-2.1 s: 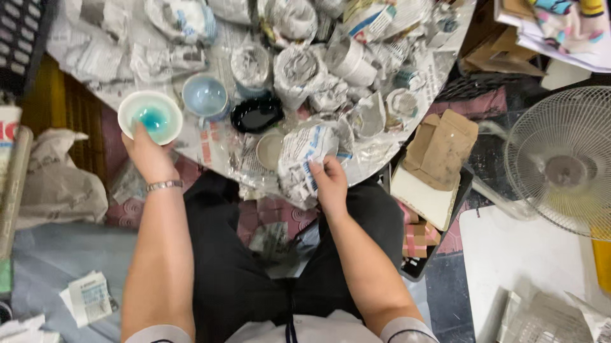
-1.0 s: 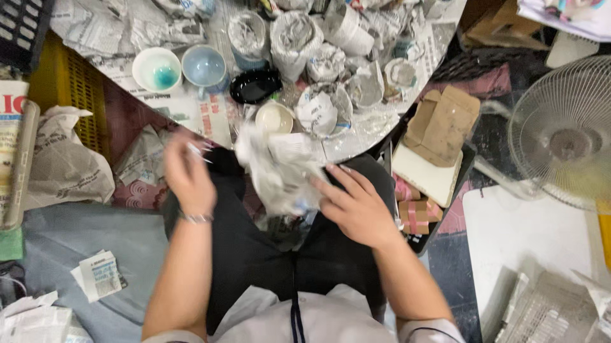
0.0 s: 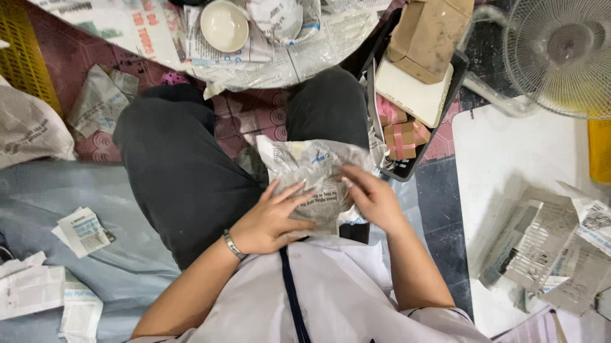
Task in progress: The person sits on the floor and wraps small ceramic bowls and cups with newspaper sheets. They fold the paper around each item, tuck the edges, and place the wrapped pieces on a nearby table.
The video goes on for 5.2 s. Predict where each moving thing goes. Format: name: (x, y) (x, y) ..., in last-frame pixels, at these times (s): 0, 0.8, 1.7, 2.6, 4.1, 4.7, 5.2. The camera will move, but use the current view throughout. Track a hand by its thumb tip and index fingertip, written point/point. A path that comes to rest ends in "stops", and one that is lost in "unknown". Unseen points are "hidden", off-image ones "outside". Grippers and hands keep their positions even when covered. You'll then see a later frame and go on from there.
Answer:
newspaper sheet with blue headline: (313, 183) (324, 173) (324, 156) (328, 160) (332, 165) (319, 170) (350, 165)
left hand: (296, 239)/(312, 227) (294, 196)/(292, 183) (281, 162)/(272, 168) (286, 161)/(279, 164) (345, 209)/(361, 174) (340, 218)/(353, 169) (339, 199)/(357, 182)
right hand: (350, 186)/(343, 166) (365, 168)/(366, 165) (362, 145)/(370, 149) (361, 197)/(363, 184) (389, 198)/(404, 187) (355, 172)/(367, 155) (376, 198)/(380, 188)

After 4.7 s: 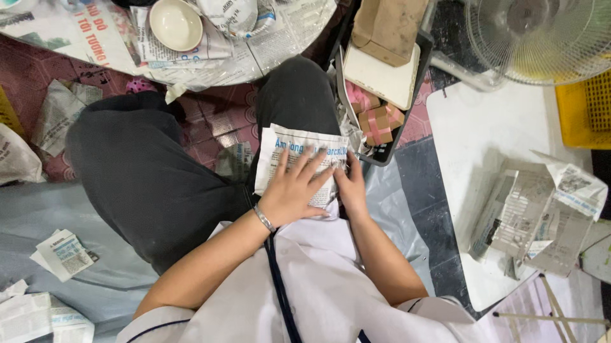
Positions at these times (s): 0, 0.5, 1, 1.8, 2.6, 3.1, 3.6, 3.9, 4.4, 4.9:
newspaper sheet with blue headline: (301, 170) (330, 161) (315, 173) (314, 168) (297, 153) (202, 96) (156, 46) (161, 45) (164, 43) (163, 38)
red cup with cream interior: (176, 24) (176, 24) (176, 24) (176, 24) (176, 24) (176, 24) (181, 18) (185, 14) (162, 21) (159, 22)
left hand: (325, 215)/(332, 165) (320, 196)/(336, 178) (297, 203)/(317, 198) (300, 201)/(308, 196) (290, 157)/(264, 145) (192, 119)/(152, 83) (142, 56)/(134, 51) (141, 51)/(130, 51) (148, 41)/(141, 26) (145, 33)/(122, 14)
right hand: (338, 168)/(348, 150) (361, 192)/(364, 181) (362, 199)/(369, 170) (343, 192)/(342, 173) (326, 138)/(333, 136) (271, 110)/(275, 84) (203, 66)/(189, 52) (208, 51)/(205, 43) (191, 62)/(179, 48) (183, 65)/(175, 41)

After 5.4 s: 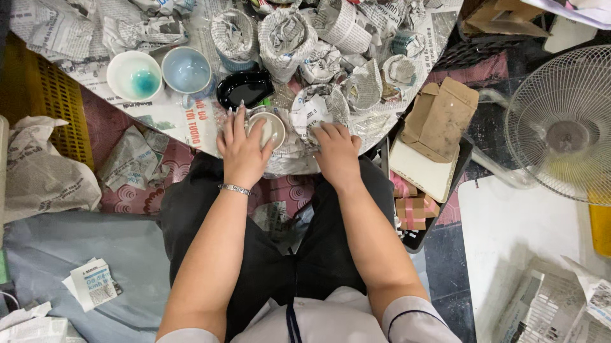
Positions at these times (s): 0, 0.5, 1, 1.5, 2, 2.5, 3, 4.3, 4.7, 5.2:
newspaper sheet with photo and blue lettering: (319, 112) (337, 129) (342, 245) (342, 250) (344, 255) (355, 253) (357, 248) (340, 221) (309, 200) (322, 198)
shallow orange-brown dish: hidden hidden hidden hidden (328, 259) (338, 257) hidden (350, 252) (353, 209) (338, 109)
left hand: (272, 141)/(263, 121) (274, 143)/(258, 119) (335, 249)/(336, 213) (328, 253)/(332, 223) (306, 219)/(313, 205) (317, 228)/(316, 212) (322, 236)/(317, 217) (277, 226)/(286, 231) (248, 209)/(265, 206) (279, 211)/(286, 210)
right hand: (317, 157)/(314, 130) (338, 169)/(333, 154) (351, 277)/(341, 268) (351, 269)/(353, 249) (393, 314)/(388, 312) (421, 307)/(417, 289) (340, 301)/(343, 284) (369, 238)/(374, 232) (373, 206)/(370, 212) (349, 124)/(346, 126)

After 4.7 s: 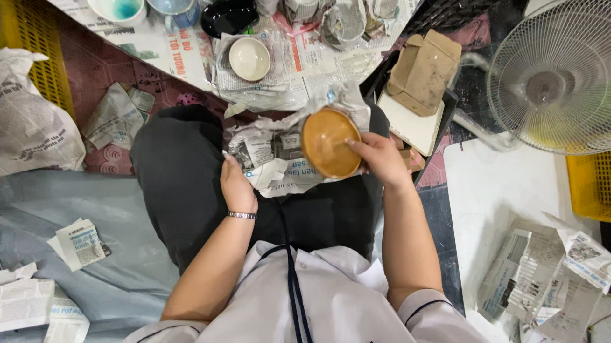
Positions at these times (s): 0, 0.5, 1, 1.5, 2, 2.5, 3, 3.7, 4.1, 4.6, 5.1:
newspaper sheet with photo and blue lettering: (291, 151) (304, 149) (312, 162) (337, 181) (336, 171) (319, 179) (314, 172) (308, 177) (318, 175) (319, 173) (323, 171)
shallow orange-brown dish: (331, 143) (318, 57) (311, 53) stops
left hand: (227, 153)/(244, 153) (259, 157)/(268, 160) (280, 176)/(274, 162) (302, 214)/(272, 168) (336, 194)/(352, 174) (285, 192)/(275, 152) (274, 166)/(269, 167) (290, 201)/(287, 191) (291, 196)/(294, 168) (279, 178)/(277, 176) (280, 163)/(278, 156)
right hand: (351, 141)/(349, 148) (329, 73)/(327, 77) (325, 107)/(336, 77) (347, 194)/(367, 157) (342, 196)/(345, 152) (343, 224)/(341, 199) (337, 233)/(336, 218) (349, 221)/(359, 213) (363, 195)/(363, 197) (365, 192)/(371, 195) (375, 183)/(373, 185)

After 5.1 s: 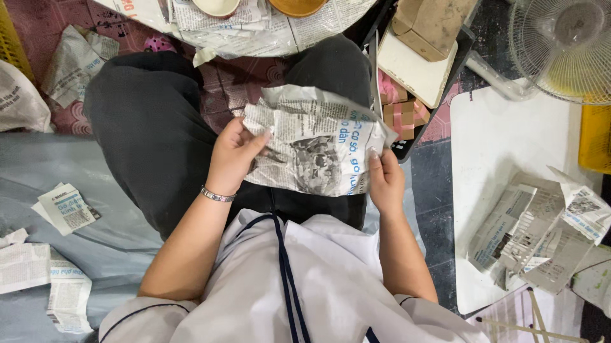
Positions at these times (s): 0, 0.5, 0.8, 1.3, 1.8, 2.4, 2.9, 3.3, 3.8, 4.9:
newspaper sheet with photo and blue lettering: (315, 143) (322, 138) (323, 136) (323, 132) (322, 130) (326, 128) (329, 125) (332, 120) (335, 143) (333, 154)
left hand: (267, 134)/(264, 126) (270, 113)/(263, 122) (274, 108)/(272, 112) (281, 114)/(256, 89) (351, 174)/(352, 128) (343, 182)/(355, 115) (339, 185)/(359, 117) (345, 153)/(354, 106) (350, 170)/(355, 125) (314, 175)/(328, 148)
right hand: (372, 156)/(371, 158) (379, 138)/(373, 134) (381, 135)/(374, 133) (386, 133)/(376, 139) (385, 133)/(376, 136) (384, 125)/(385, 115) (385, 108)/(384, 102) (395, 102)/(383, 104) (387, 170)/(378, 166) (379, 160)/(357, 152)

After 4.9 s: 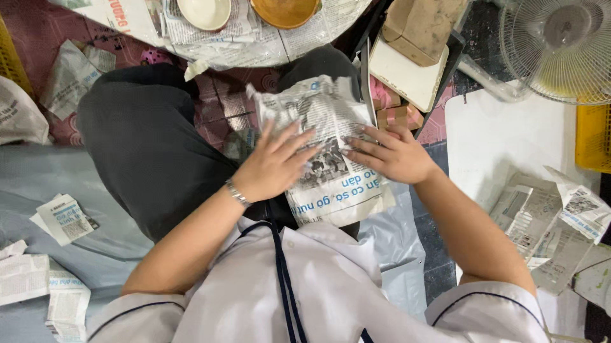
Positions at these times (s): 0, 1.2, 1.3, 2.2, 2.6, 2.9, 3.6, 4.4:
newspaper sheet with photo and blue lettering: (325, 152) (326, 136) (324, 134) (332, 134) (326, 130) (324, 131) (334, 140) (317, 185)
left hand: (307, 174)/(319, 147) (284, 135)/(277, 148) (284, 128)/(279, 139) (336, 157)/(343, 119) (328, 152)/(331, 103) (320, 126)/(308, 87) (309, 150)/(270, 89) (319, 138)/(317, 140)
right hand: (370, 158)/(348, 150) (367, 141)/(366, 136) (367, 135)/(368, 130) (360, 157)/(371, 155) (331, 138)/(342, 105) (342, 127)/(361, 99) (366, 152)/(375, 140) (319, 234)/(319, 228)

